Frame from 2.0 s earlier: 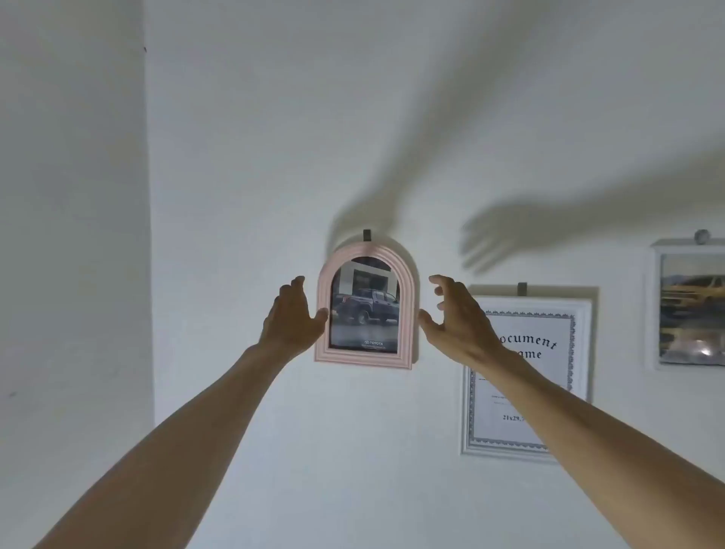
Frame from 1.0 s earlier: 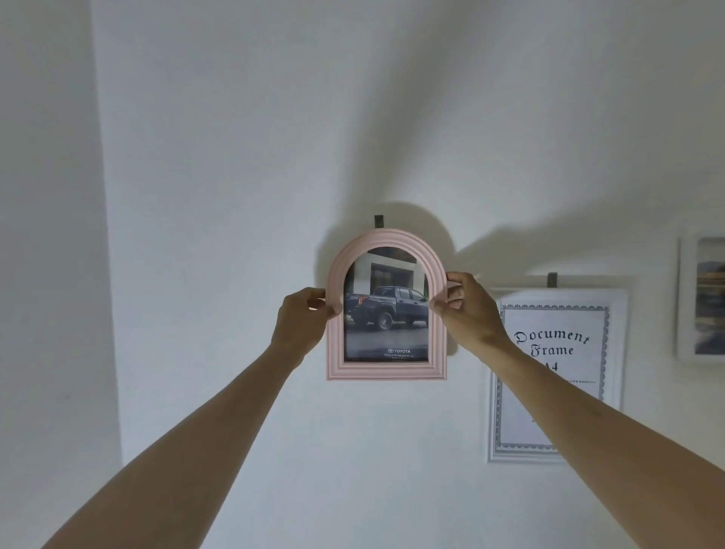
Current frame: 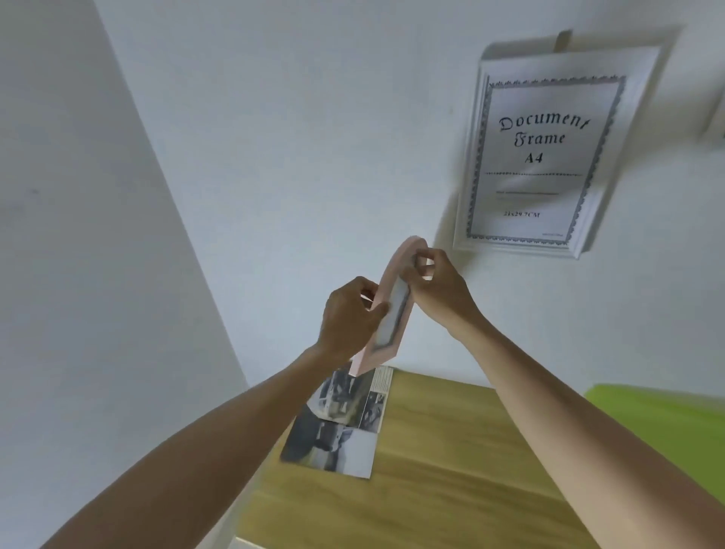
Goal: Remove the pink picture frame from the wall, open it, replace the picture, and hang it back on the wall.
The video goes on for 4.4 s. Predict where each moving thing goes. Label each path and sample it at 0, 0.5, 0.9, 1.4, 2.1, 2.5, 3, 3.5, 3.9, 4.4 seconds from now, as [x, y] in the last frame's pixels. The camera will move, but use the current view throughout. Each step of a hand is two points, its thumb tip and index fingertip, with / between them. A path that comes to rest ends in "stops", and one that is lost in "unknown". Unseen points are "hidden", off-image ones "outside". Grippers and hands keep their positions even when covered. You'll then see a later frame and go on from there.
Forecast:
pink arched picture frame: [389, 308] [415, 384] [423, 406] [406, 416] [382, 435] [376, 424] [393, 422] [412, 422] [407, 420] [431, 435]
brown arched backing board: hidden [414, 384] [423, 406] [407, 416] [383, 436] [378, 424] [392, 418] [445, 432] [514, 450] [526, 455]
arched picture of a dark pickup with stained white back: [393, 308] hidden hidden hidden hidden hidden hidden [385, 418] [407, 422] [429, 438]
left hand: [387, 303]/[380, 296] [441, 388]/[429, 365] [380, 387]/[370, 353] [366, 408]/[369, 387] [342, 426]/[349, 407] [336, 421]/[339, 405] [354, 413]/[355, 396] [378, 432]/[378, 392] [375, 432]/[372, 388] [399, 446]/[389, 404]
right hand: [404, 267]/[413, 254] [454, 347]/[445, 327] [469, 372]/[458, 348] [438, 374]/[429, 348] [411, 372]/[406, 372] [406, 372]/[410, 357] [424, 433]/[427, 433] [486, 447]/[484, 438] [566, 470]/[558, 455] [523, 472]/[538, 452]

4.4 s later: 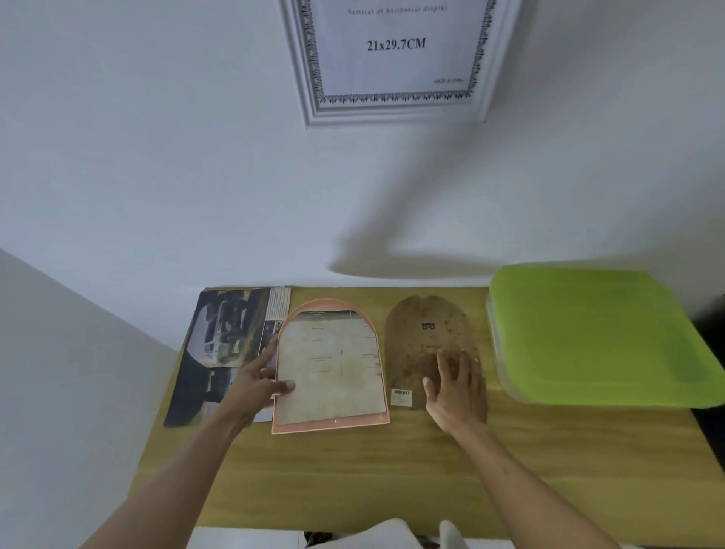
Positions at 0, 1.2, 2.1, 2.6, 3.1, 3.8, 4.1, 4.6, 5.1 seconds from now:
pink arched picture frame: [330, 367] [333, 389] stops
arched picture of a dark pickup with stained white back: [330, 367] [340, 388] [346, 389] [347, 389] [353, 386] [478, 456] [538, 474] [546, 475] [546, 474]
left hand: [292, 390]/[278, 341] [291, 403]/[281, 381] [303, 408]/[281, 377] [303, 408]/[283, 378] [290, 387]/[291, 378] [428, 467]/[429, 460] [484, 487]/[489, 483] [532, 500]/[517, 456] [520, 482]/[508, 444]
right hand: [428, 376]/[445, 350] [371, 394]/[376, 366] [347, 380]/[372, 354] [366, 361]/[370, 363] [379, 357]/[383, 356] [519, 462]/[527, 452] [588, 476]/[597, 466] [586, 479]/[587, 452] [568, 468]/[574, 443]

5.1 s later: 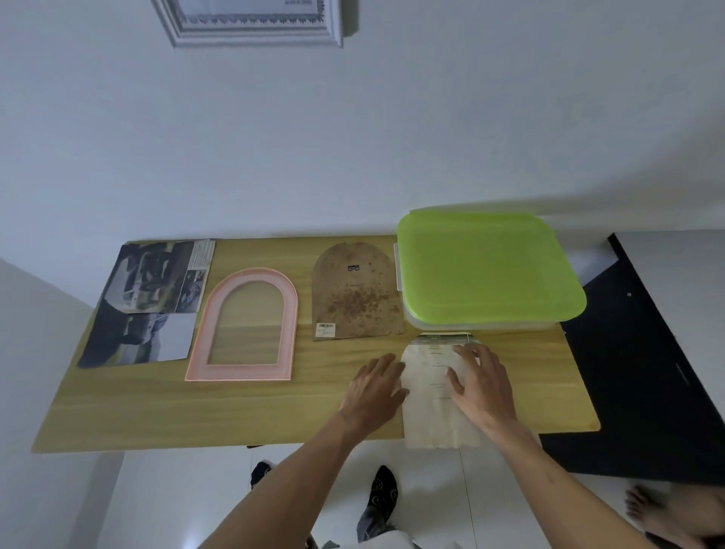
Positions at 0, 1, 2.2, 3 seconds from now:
arched picture of a dark pickup with stained white back: [444, 392] [453, 365] stops
arched picture of a white pickup: [159, 277] [159, 277] [147, 269] [184, 233]
left hand: [405, 388]/[401, 360] [158, 314]/[155, 296] [130, 288]/[132, 292] [122, 242]/[119, 225]
right hand: [453, 378]/[458, 357] [195, 306]/[202, 288] [161, 293]/[153, 285] [201, 228]/[196, 197]

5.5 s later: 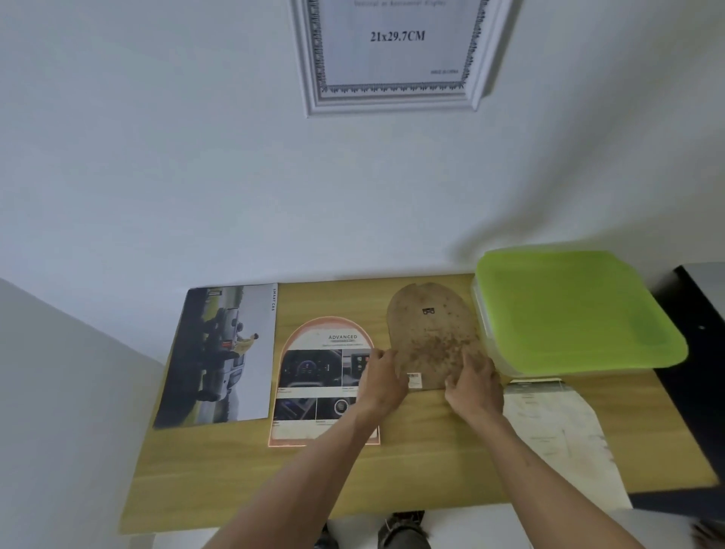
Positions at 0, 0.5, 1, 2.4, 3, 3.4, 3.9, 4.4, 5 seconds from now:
brown arched backing board: [434, 336] [429, 330] [374, 338] [312, 382] [311, 384] [309, 385] stops
left hand: [403, 373]/[393, 349] [393, 364]/[391, 346] [324, 376]/[324, 355] [256, 411]/[260, 410] [272, 432]/[294, 346] [274, 430]/[284, 335] [261, 430]/[286, 343] [270, 415]/[296, 341] [276, 411]/[278, 366]
right hand: [451, 377]/[469, 352] [446, 373]/[468, 358] [409, 368]/[423, 348] [354, 413]/[367, 414] [349, 424]/[331, 342] [348, 421]/[328, 341] [327, 428]/[324, 341] [329, 424]/[312, 333] [343, 398]/[356, 379]

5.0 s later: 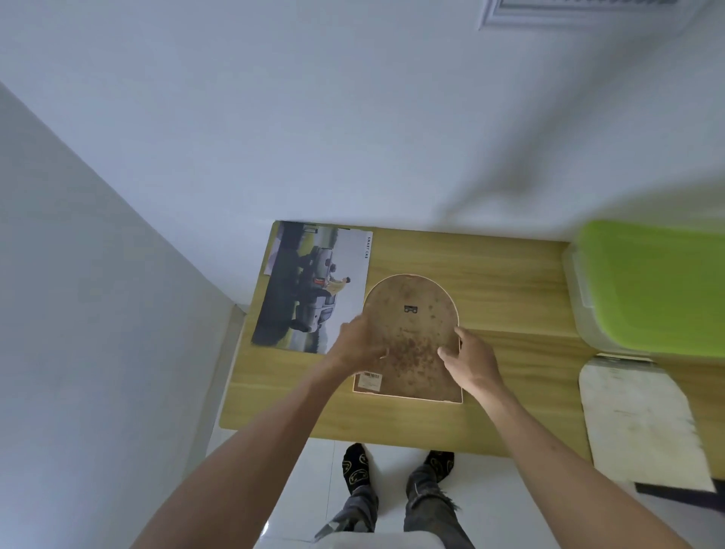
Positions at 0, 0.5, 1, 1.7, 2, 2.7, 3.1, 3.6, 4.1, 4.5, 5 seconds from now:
pink arched picture frame: [409, 338] [436, 304] [520, 246] [596, 50] outside outside outside outside outside outside outside
brown arched backing board: [409, 338] [437, 306] [532, 260] hidden hidden hidden hidden hidden hidden hidden hidden
arched picture of a white pickup: hidden hidden hidden [615, 39] outside outside outside outside outside outside outside
left hand: [384, 352]/[382, 312] [393, 301]/[385, 286] [516, 239]/[500, 248] outside outside unknown
right hand: [442, 350]/[451, 334] [486, 318]/[487, 309] [564, 160]/[556, 147] outside unknown

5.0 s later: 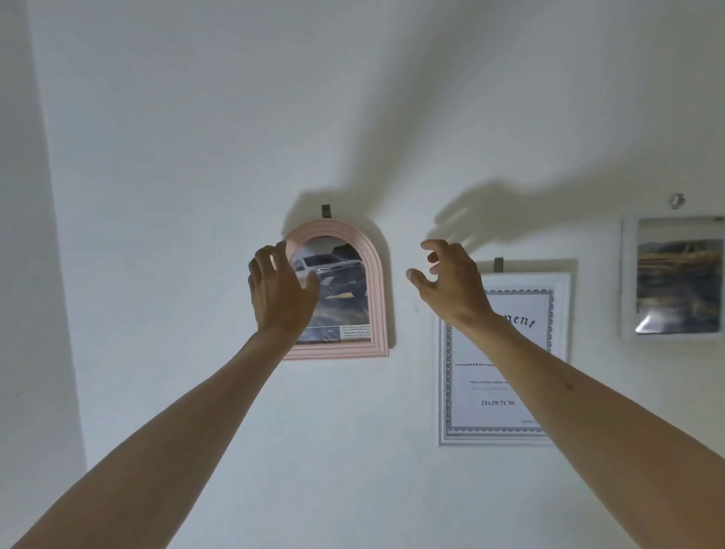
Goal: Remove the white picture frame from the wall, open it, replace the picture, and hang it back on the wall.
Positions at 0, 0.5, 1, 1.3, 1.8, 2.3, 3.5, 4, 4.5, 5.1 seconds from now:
white A4 document frame: [504, 360] [504, 360] [505, 359] [508, 358] [497, 412] outside outside outside outside outside
left hand: [311, 273]/[284, 247] [442, 312]/[419, 286] [451, 355]/[435, 343] [445, 351]/[445, 342] [430, 403]/[426, 390] outside outside outside outside outside
right hand: [412, 271]/[425, 246] [561, 292]/[584, 266] [559, 356]/[561, 342] [568, 348]/[566, 338] [563, 404]/[562, 392] [510, 536]/[517, 509] outside outside outside outside

